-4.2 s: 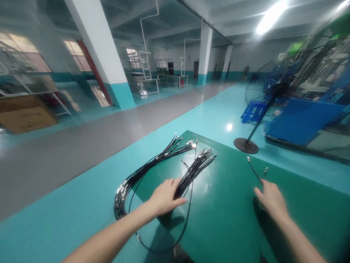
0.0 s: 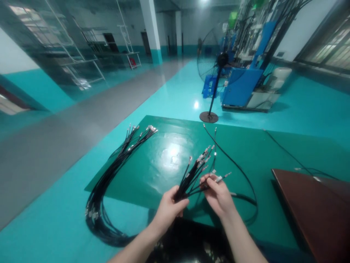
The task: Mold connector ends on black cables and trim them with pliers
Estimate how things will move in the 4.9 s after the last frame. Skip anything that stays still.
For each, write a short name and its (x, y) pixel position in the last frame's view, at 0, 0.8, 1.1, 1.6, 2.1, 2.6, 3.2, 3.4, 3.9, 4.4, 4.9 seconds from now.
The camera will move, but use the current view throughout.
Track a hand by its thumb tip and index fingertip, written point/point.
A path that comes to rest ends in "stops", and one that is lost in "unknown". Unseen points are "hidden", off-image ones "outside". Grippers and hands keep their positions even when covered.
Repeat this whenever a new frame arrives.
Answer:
bundle of black cables: (181, 193) (181, 194) (181, 195) (182, 194) (177, 187) (175, 188) (177, 183) (176, 183) (176, 182) (157, 184) (165, 181)
left hand: (190, 199)/(185, 198) (189, 199)/(184, 198) (190, 201)/(185, 200) (190, 200)/(186, 202) (185, 187)/(185, 188) (187, 193)/(180, 190) (189, 192)/(185, 185) (183, 191)/(184, 180) (183, 187)/(186, 180) (168, 158)/(163, 158) (173, 164)/(170, 163)
right hand: (207, 178)/(207, 177) (206, 180)/(207, 178) (205, 180)/(207, 180) (204, 178)/(206, 177) (211, 176)/(212, 175) (206, 180)/(207, 175) (206, 167)/(206, 166) (199, 162)/(201, 163) (186, 184)/(182, 180) (204, 183)/(200, 181) (165, 192)/(167, 196)

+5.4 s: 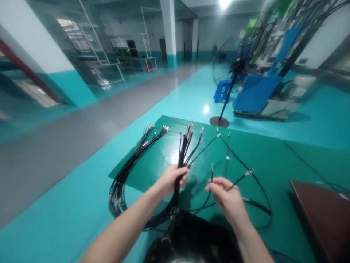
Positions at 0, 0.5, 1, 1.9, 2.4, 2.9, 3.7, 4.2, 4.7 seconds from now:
bundle of black cables: (178, 183) (186, 187) (191, 193) (196, 194) (192, 184) (199, 186) stops
small bunch of black cables: (219, 199) (227, 200) (247, 200) (238, 196) (231, 198) (222, 192) (219, 195) stops
left hand: (189, 168)/(190, 169) (199, 181)/(198, 182) (202, 195)/(200, 197) (207, 198)/(205, 199) (204, 180)/(204, 182) (209, 187)/(205, 187) (205, 184)/(204, 189) stops
right hand: (210, 183)/(211, 182) (232, 182)/(235, 185) (261, 177)/(260, 177) (252, 173)/(249, 168) (237, 176)/(232, 176) (225, 172)/(222, 170) (215, 178)/(222, 183) (216, 178)/(221, 183) (219, 180)/(216, 181)

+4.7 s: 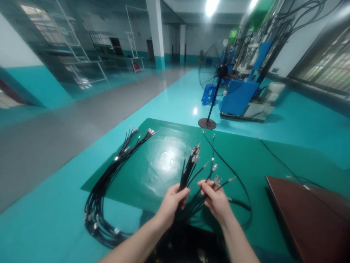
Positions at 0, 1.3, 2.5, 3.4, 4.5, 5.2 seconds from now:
small bunch of black cables: (201, 199) (199, 196) (199, 198) (201, 197) (201, 192) (188, 184)
left hand: (189, 188)/(189, 192) (193, 189)/(194, 189) (194, 189)/(196, 189) (195, 191)/(195, 195) (196, 192)/(194, 187) (194, 180)/(194, 177)
right hand: (202, 182)/(200, 184) (196, 178)/(201, 184) (197, 178)/(202, 184) (199, 180)/(202, 184) (197, 174)/(200, 179) (259, 168)/(255, 168)

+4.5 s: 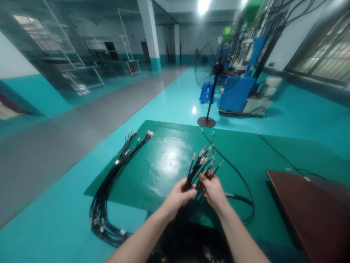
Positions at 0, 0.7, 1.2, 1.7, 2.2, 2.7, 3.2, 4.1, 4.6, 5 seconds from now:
bundle of black cables: (187, 188) (180, 186) (190, 184) (204, 190) (199, 182) (196, 176) (194, 171) (194, 171) (191, 167) (191, 165)
small bunch of black cables: (202, 190) (189, 183) (197, 187) (216, 185) (219, 180) (215, 179) (203, 168) (205, 166) (206, 163) (205, 168)
left hand: (197, 190)/(196, 185) (195, 178)/(194, 175) (201, 157)/(201, 155) (218, 172)/(217, 170) (204, 162)/(205, 165) (199, 151)/(197, 156) (203, 153)/(199, 155) (203, 152)/(200, 155) (191, 145)/(193, 150) (194, 146)/(197, 150)
right hand: (197, 172)/(201, 177) (257, 162)/(254, 162) unknown

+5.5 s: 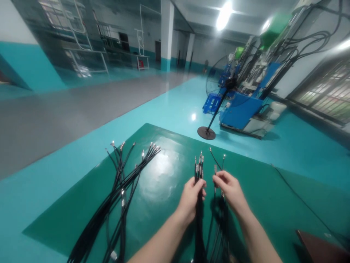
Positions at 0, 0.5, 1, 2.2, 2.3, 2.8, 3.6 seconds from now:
bundle of black cables: (199, 208) (201, 217) (200, 214) (201, 209) (202, 209) (202, 209) (199, 210)
left hand: (204, 178)/(205, 182) (222, 202)/(221, 193) (209, 181)/(213, 186) (212, 184)/(211, 185) (212, 184)/(211, 185) (211, 184)/(210, 185) (208, 185)/(208, 184)
right hand: (213, 175)/(215, 179) (230, 196)/(229, 198) (219, 184)/(222, 195) (211, 174)/(208, 173) (211, 173)/(209, 174) (212, 172)/(214, 176) (202, 194)/(201, 198)

